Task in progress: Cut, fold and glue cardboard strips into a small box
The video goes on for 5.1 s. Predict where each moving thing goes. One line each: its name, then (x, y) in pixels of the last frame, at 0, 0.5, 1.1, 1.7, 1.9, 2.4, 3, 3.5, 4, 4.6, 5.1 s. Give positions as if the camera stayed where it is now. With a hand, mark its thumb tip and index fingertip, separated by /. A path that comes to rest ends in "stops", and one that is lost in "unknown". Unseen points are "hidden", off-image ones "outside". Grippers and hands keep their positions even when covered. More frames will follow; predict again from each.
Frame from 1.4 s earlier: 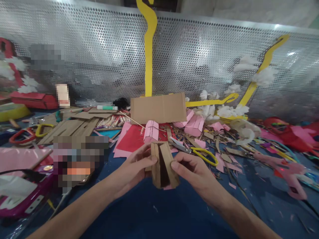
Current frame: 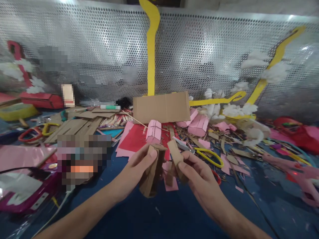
small open cardboard box: (152, 171) (156, 177) (157, 180) (157, 182) (155, 182) (161, 168) (160, 171) (137, 147) (136, 145) (143, 151) (146, 150)
brown cardboard strip: (177, 161) (192, 160) (190, 161) (189, 162) (189, 157) (177, 172) (174, 176) (180, 158) stops
brown cardboard strip: (157, 155) (157, 155) (157, 155) (157, 155) (157, 155) (157, 155) (157, 155) (157, 155) (151, 164) (172, 171) (172, 171)
left hand: (158, 150)/(161, 153) (171, 171)/(171, 166) (169, 171)/(170, 176) (170, 171)/(171, 175) (169, 165)/(170, 172) (156, 146)/(163, 148) (159, 151)/(164, 150) (136, 130)/(140, 136) (133, 128)/(140, 133) (147, 138)/(145, 139) (151, 142)/(149, 136)
right hand: (179, 160)/(179, 169) (176, 164)/(174, 167) (173, 169)/(175, 174) (171, 169)/(172, 174) (178, 161)/(177, 165) (174, 162)/(176, 173) (173, 164)/(176, 177) (179, 152)/(175, 147) (163, 163)/(157, 160) (178, 149)/(175, 150) (167, 129)/(169, 126)

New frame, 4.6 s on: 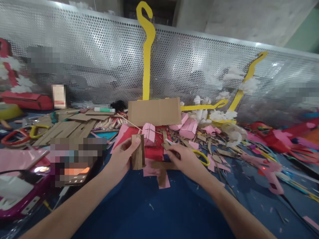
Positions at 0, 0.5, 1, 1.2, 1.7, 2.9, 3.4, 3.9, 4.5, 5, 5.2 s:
small open cardboard box: (138, 152) (141, 151) (141, 151) (140, 150) (148, 154) (153, 164) (153, 158) (153, 158) (154, 161) stops
brown cardboard strip: (165, 136) (162, 133) (160, 134) (159, 132) (164, 148) (158, 164) (158, 160) (162, 160) stops
left hand: (143, 139)/(140, 141) (146, 143)/(144, 138) (144, 141)/(143, 138) (143, 140)/(142, 137) (145, 143)/(148, 144) (156, 160)/(160, 145) (157, 159)/(156, 142) (156, 153)/(155, 140) (158, 156)/(159, 145) stops
right hand: (170, 149)/(168, 151) (160, 132)/(162, 129) (158, 134)/(160, 130) (156, 127)/(157, 125) (164, 146)/(164, 147) (159, 159)/(161, 165) (157, 162)/(155, 155) (163, 154)/(162, 160) stops

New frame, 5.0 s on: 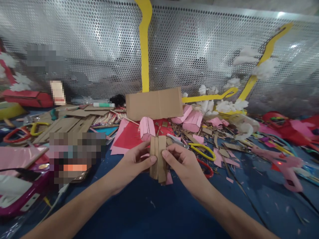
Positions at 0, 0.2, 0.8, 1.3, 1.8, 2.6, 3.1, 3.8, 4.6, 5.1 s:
small open cardboard box: (155, 157) (155, 157) (155, 158) (157, 155) (157, 152) (158, 152) (157, 152) (146, 158) (144, 159) (151, 156)
brown cardboard strip: (162, 159) (162, 158) (162, 159) (158, 160) (160, 156) (160, 156) (158, 160) (153, 159) (151, 160) (148, 161)
left hand: (158, 155)/(160, 141) (158, 153)/(159, 139) (159, 154)/(162, 143) (159, 156)/(162, 144) (158, 158)/(158, 140) (156, 158)/(155, 138) (158, 158)/(157, 138) (150, 145)/(153, 139) (149, 143)/(156, 144) (155, 149)/(155, 139)
right hand: (162, 151)/(162, 157) (163, 150)/(162, 156) (162, 151)/(162, 158) (159, 158)/(160, 167) (164, 153)/(167, 164) (162, 154)/(166, 166) (161, 155)/(166, 164) (160, 171)/(154, 172) (158, 174)/(153, 175) (156, 175)/(150, 175)

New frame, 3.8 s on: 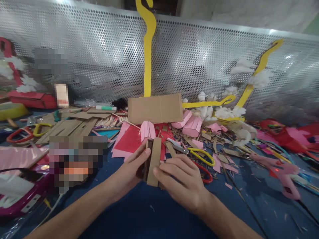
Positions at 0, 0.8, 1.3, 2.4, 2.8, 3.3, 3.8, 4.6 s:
small open cardboard box: (148, 161) (146, 163) (152, 160) (153, 164) (152, 165) (153, 167) stops
brown cardboard strip: (155, 162) (152, 163) (150, 164) (155, 166) (159, 167) (159, 169) stops
left hand: (152, 149)/(154, 143) (150, 147)/(157, 148) (156, 153)/(156, 143) (156, 154)/(156, 142) (157, 154)/(160, 145) (159, 157)/(163, 150) (156, 154)/(162, 151) (157, 156)/(163, 148)
right hand: (161, 174)/(156, 175) (159, 177)/(154, 178) (157, 178)/(151, 178) (158, 162)/(162, 171) (159, 160)/(163, 170) (160, 160)/(166, 174) stops

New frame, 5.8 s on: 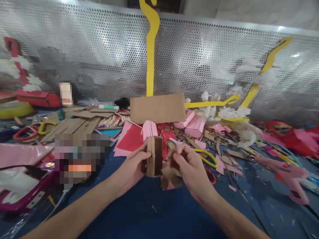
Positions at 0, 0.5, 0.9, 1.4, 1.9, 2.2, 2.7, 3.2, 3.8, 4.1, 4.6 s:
small open cardboard box: (155, 157) (152, 142) (168, 99) (159, 148) (158, 150) (162, 154) (163, 156) (165, 155) (167, 156) stops
brown cardboard strip: (169, 161) (153, 195) (149, 199) (139, 204) (167, 163) (176, 153) (169, 157) (170, 157) (174, 158) stops
left hand: (154, 153)/(160, 142) (153, 140)/(156, 125) (166, 98)/(171, 89) (156, 142)/(161, 137) (156, 145)/(161, 139) (158, 150)/(162, 139) (161, 153)/(160, 138) (163, 149)/(161, 135) (168, 150)/(163, 133) (168, 150)/(164, 133) (166, 153)/(166, 136)
right hand: (173, 151)/(178, 155) (156, 196)/(158, 189) (156, 194)/(160, 197) (150, 204)/(154, 210) (173, 166)/(171, 174) (178, 148)/(178, 159) (172, 153)/(171, 162) (173, 153)/(175, 163) (175, 150)/(179, 164) (174, 151)/(177, 164) (173, 154)/(176, 167)

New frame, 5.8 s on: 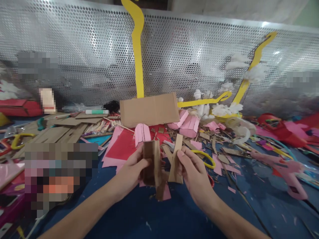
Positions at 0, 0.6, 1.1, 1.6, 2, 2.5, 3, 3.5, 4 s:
small open cardboard box: (152, 163) (150, 170) (143, 173) (153, 168) (158, 176) (165, 189) (154, 173) (153, 172) (155, 168)
brown cardboard strip: (176, 158) (174, 159) (179, 158) (172, 160) (170, 169) (170, 170) (164, 171) (159, 176) (158, 174)
left hand: (154, 158)/(156, 146) (148, 147)/(156, 145) (150, 148)/(153, 149) (149, 148)/(151, 145) (156, 156)/(159, 150) (159, 175)/(162, 157) (155, 155)/(158, 148) (154, 153)/(160, 145) (154, 157)/(161, 147)
right hand: (177, 152)/(181, 166) (171, 154)/(171, 160) (180, 148)/(175, 157) (171, 154)/(168, 162) (167, 157)/(165, 159) (165, 157)/(165, 161) (167, 158)/(173, 172) (163, 163)/(167, 176) (160, 167)/(164, 179)

